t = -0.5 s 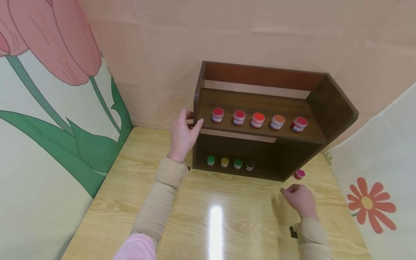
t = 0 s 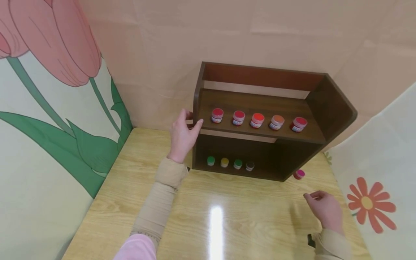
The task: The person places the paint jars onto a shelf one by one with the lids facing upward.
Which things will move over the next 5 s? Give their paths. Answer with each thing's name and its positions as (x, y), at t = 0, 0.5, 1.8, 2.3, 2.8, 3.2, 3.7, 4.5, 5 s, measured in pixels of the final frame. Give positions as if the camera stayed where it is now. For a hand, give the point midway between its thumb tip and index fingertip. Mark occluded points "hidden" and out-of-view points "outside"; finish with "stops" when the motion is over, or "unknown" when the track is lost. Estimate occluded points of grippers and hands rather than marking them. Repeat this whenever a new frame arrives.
small paint jar with magenta lid: (299, 175) (299, 175) (299, 174) (300, 174) (301, 180) (302, 180) (298, 184) (296, 188) (297, 190)
right hand: (318, 196) (325, 183) (312, 170) (308, 172) (307, 179) (309, 181) (309, 182) (309, 187) (309, 189)

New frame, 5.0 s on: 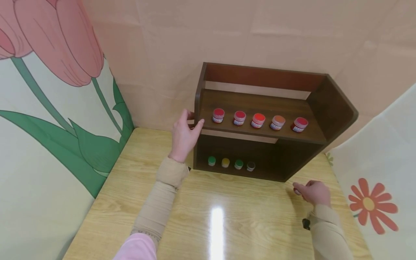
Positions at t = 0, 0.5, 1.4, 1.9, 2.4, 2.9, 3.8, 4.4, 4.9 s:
small paint jar with magenta lid: (298, 191) (297, 190) (297, 187) (296, 185) (288, 183) (280, 177) (271, 165) (265, 169) (263, 169)
right hand: (310, 190) (308, 189) (307, 188) (304, 186) (295, 183) (286, 176) (278, 165) (274, 168) (271, 168)

